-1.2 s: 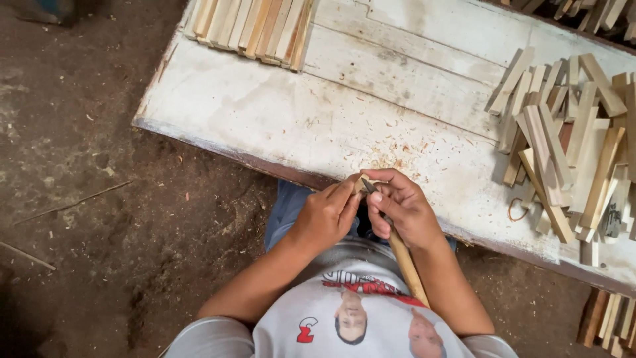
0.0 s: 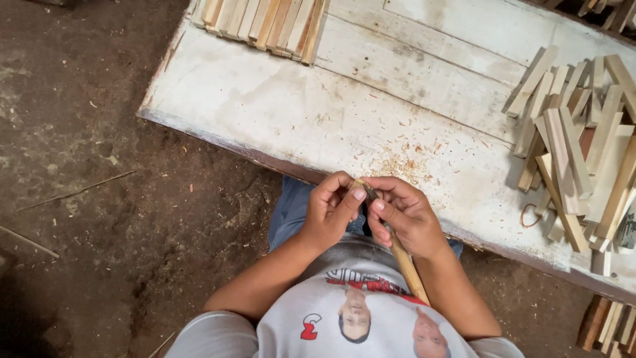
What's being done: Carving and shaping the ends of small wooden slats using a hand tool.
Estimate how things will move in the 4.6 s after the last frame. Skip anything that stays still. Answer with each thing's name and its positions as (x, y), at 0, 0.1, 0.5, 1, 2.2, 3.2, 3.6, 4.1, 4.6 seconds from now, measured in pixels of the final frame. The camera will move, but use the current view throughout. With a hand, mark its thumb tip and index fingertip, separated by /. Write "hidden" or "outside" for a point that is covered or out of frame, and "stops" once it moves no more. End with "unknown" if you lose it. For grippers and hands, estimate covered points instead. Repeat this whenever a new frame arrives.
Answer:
carving knife with long wooden handle: (400, 253) (400, 251) (400, 253) (413, 259) (391, 260) (405, 252) (413, 193) (319, 33) (307, 32)
pale yellowish wooden slat: (356, 189) (357, 188) (358, 186) (361, 197) (347, 193) (346, 200) (348, 151) outside outside
left hand: (363, 189)/(360, 197) (362, 187)/(361, 196) (363, 186)/(361, 195) (365, 199)/(363, 211) (347, 190)/(351, 206) (344, 189)/(351, 215) (350, 180)/(337, 147) (237, 25)/(230, 15) (235, 15)/(222, 12)
right hand: (376, 203)/(368, 183) (377, 200)/(368, 181) (374, 202)/(365, 181) (394, 197)/(384, 173) (361, 210)/(352, 183) (382, 191)/(374, 169) (370, 118)/(374, 88) outside outside

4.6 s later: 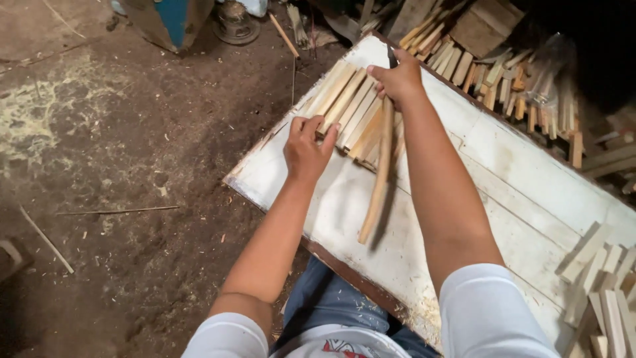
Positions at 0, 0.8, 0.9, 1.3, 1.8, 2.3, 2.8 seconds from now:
carving knife with long wooden handle: (385, 149) outside outside outside outside outside outside
whitish wooden slat: (585, 253) (567, 259) (562, 260) (546, 233) (429, 305) (441, 316) (433, 320)
left hand: (334, 126)/(324, 120) (609, 249)/(591, 235) (602, 245)/(588, 234) (562, 244)/(559, 229) (434, 319)/(445, 298) (450, 335)/(456, 313) (444, 339)/(444, 311)
right hand: (369, 68)/(395, 51) outside/(582, 343) outside/(594, 357) outside/(561, 340) (447, 338)/(445, 303) (469, 336)/(465, 304) (446, 322)/(439, 302)

